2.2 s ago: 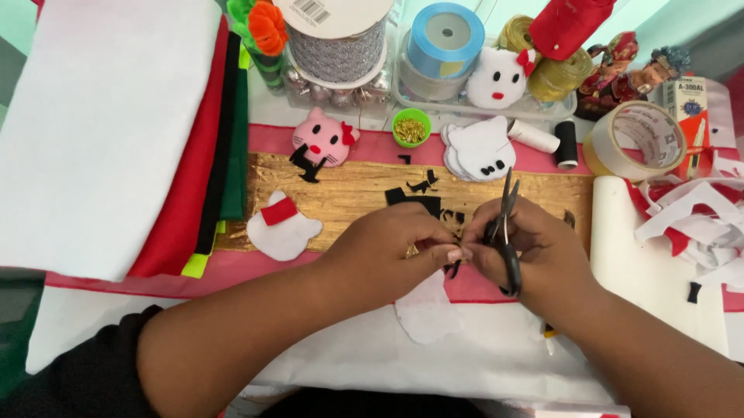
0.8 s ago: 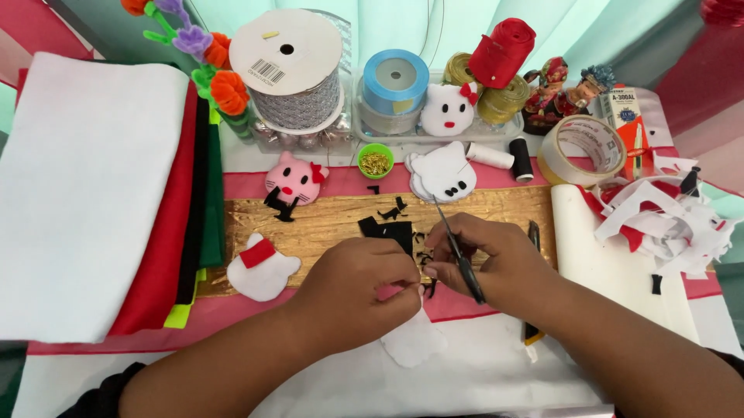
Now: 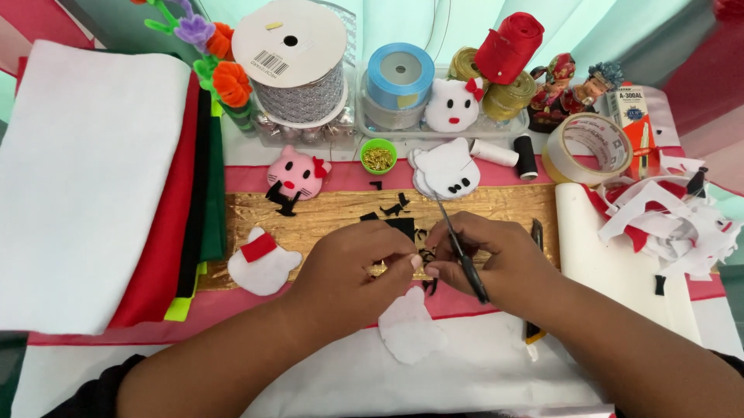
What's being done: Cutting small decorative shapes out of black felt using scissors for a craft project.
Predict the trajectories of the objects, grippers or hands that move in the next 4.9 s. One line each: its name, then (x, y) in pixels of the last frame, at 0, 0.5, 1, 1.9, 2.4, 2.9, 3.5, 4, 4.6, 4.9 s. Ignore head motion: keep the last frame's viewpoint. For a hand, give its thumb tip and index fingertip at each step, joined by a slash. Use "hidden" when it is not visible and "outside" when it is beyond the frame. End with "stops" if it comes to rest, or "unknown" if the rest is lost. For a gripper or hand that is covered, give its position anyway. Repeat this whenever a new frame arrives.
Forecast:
black-handled scissors: (464, 257) (452, 272) (447, 267) (440, 260) (445, 260) (453, 258) (450, 263) (443, 266) (475, 238) (461, 251)
small black felt piece: (420, 254) (409, 219) (403, 214) (407, 214) (407, 210) (395, 212) (395, 213) (402, 221) (418, 248) (426, 265)
left hand: (411, 261)/(405, 276) (392, 221)/(405, 226) (388, 214)/(400, 222) (398, 221)/(403, 215) (392, 216)/(399, 203) (392, 221)/(397, 203) (391, 221)/(396, 202) (391, 222)/(394, 218) (404, 247)/(407, 245) (407, 262)/(416, 270)
right hand: (429, 272)/(434, 249) (422, 293)/(422, 264) (422, 295)/(422, 270) (414, 285)/(416, 263) (419, 278)/(419, 257) (422, 280)/(422, 259) (421, 288)/(421, 266) (420, 289)/(420, 266) (437, 261)/(443, 229) (433, 273)/(431, 248)

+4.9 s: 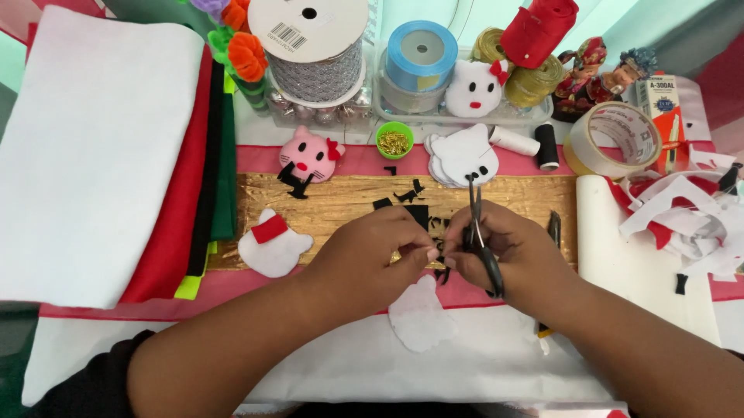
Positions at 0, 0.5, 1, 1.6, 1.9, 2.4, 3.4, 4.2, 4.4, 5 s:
black-handled scissors: (478, 239) (508, 220) (496, 232) (460, 262) (460, 267) (457, 263) (457, 262) (457, 261) (457, 261) (460, 266)
small black felt piece: (441, 252) (450, 241) (445, 243) (430, 220) stops
left hand: (422, 248)/(431, 256) (434, 248)/(447, 238) (434, 245)/(445, 238) (419, 229)/(424, 229) (420, 229)/(424, 232) (423, 232)/(427, 232) (424, 232)/(428, 232) (424, 230)/(425, 226) (422, 229)/(424, 225) (417, 231)/(422, 227)
right hand: (447, 261)/(447, 234) (458, 244)/(471, 218) (448, 250)/(462, 223) (425, 282)/(431, 252) (428, 293)/(430, 267) (430, 291)/(432, 270) (426, 289)/(432, 269) (425, 285)/(431, 266) (426, 287)/(433, 267) (428, 294)/(433, 270)

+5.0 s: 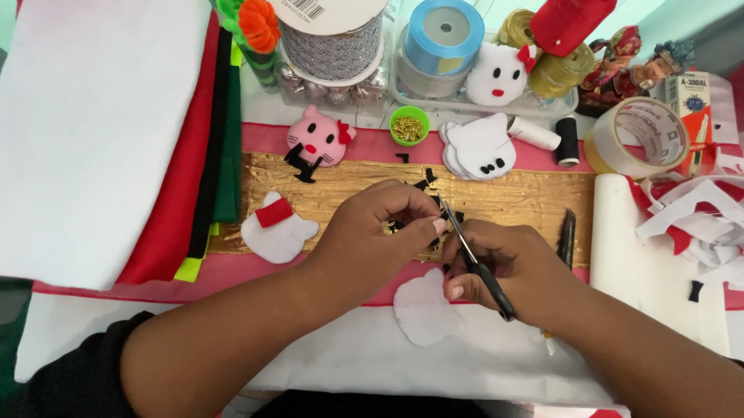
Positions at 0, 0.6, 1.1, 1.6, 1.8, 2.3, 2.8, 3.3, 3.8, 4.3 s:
black-handled scissors: (474, 262) (472, 261) (502, 242) (492, 249) (512, 234) (523, 225) (570, 199) (665, 164) (470, 256) (470, 255)
small black felt piece: (445, 216) (446, 223) (447, 222) (452, 258) (456, 245) (462, 247) (454, 235) (447, 220) (455, 208) (460, 215)
left hand: (434, 224)/(439, 221) (433, 232)/(438, 229) (431, 226)/(433, 225) (440, 262)/(441, 264) (437, 244)/(441, 245) (441, 245)/(453, 244) (442, 236)/(444, 242) (435, 222)/(436, 234) (440, 215)/(443, 219) (447, 222)/(452, 235)
right hand: (440, 290)/(445, 265) (435, 289)/(441, 267) (457, 265)/(466, 229) (458, 261)/(461, 243) (466, 246)/(475, 222) (468, 245)/(487, 222) (500, 209)/(529, 197) (603, 163)/(621, 152) (436, 285)/(446, 272) (437, 284)/(445, 273)

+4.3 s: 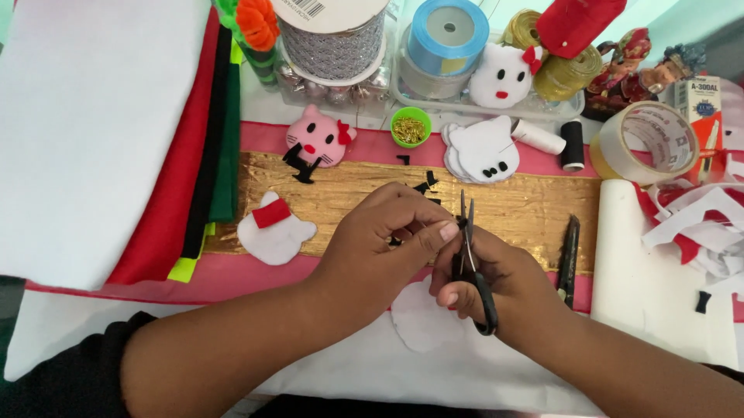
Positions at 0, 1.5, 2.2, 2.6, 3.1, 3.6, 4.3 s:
small black felt piece: (460, 222) (459, 222) (454, 222) (451, 219) (442, 215) (448, 219) (443, 223)
left hand: (447, 228)/(452, 242) (446, 230)/(449, 240) (437, 223)/(441, 228) (432, 219)/(436, 224) (430, 210)/(433, 215) (434, 223)/(439, 224) (430, 229)/(428, 241)

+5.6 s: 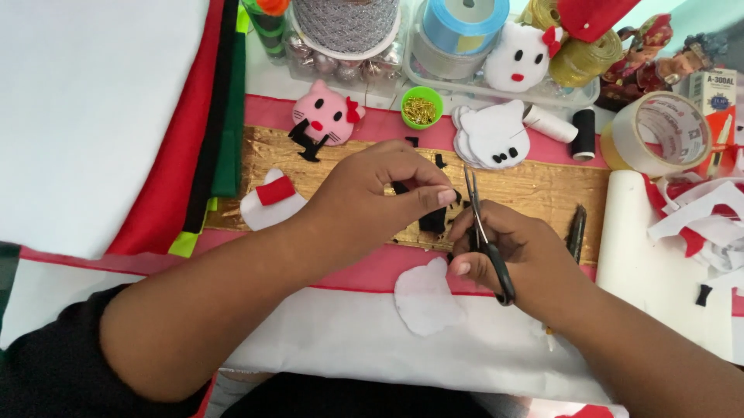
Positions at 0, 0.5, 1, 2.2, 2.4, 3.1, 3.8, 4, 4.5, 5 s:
black-handled scissors: (484, 239) (536, 217) (536, 211) (543, 160) (531, 188) (515, 196) (523, 226) (533, 219) (499, 228) (473, 248)
small black felt piece: (457, 196) (465, 223) (472, 223) (491, 173) (465, 207) (466, 220) (459, 234) (464, 232) (459, 208) (457, 203)
left hand: (450, 194)/(444, 200) (455, 221)/(454, 227) (450, 217)/(455, 210) (437, 220)/(451, 208) (447, 221)/(462, 199) (465, 222)/(467, 226) (454, 238)/(449, 245) (452, 238)/(457, 238) (447, 215)/(442, 219) (446, 212)/(436, 222)
right hand: (447, 263)/(456, 246) (478, 235)/(499, 215) (481, 229)/(501, 210) (495, 174)/(518, 158) (475, 212)/(498, 194) (471, 224)/(483, 201) (469, 239)/(486, 218) (477, 232)/(497, 212) (455, 245)/(465, 224) (437, 275)/(454, 258)

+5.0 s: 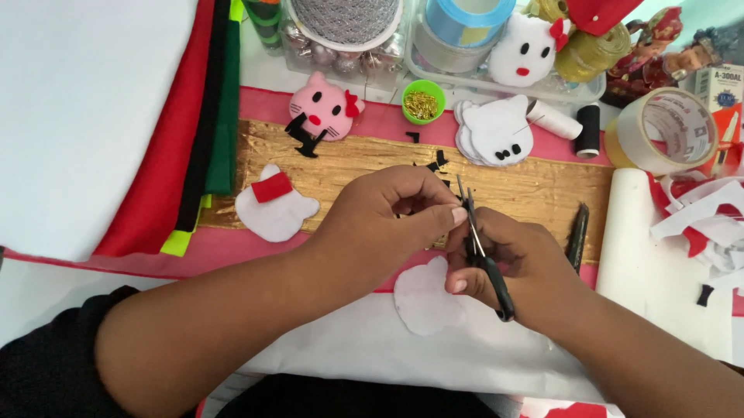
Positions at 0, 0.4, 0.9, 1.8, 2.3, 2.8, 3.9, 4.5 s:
black-handled scissors: (480, 251) (482, 250) (480, 249) (483, 247) (484, 255) (483, 253) (483, 251) (515, 235)
small black felt piece: (466, 206) (469, 207) (464, 208) (457, 203) (456, 215) (457, 216) (456, 217) (460, 250)
left hand: (455, 215)/(445, 225) (458, 218)/(450, 229) (452, 218)/(447, 226) (441, 211)/(442, 216) (433, 222)/(439, 235) (434, 223)/(440, 234) (434, 221)/(442, 233) (454, 253)/(447, 264)
right hand: (443, 279)/(460, 260) (448, 277)/(463, 261) (443, 277)/(458, 257) (446, 275)/(459, 254) (451, 288)/(458, 262) (448, 287)/(455, 262) (449, 288)/(458, 260) (474, 253)/(480, 235)

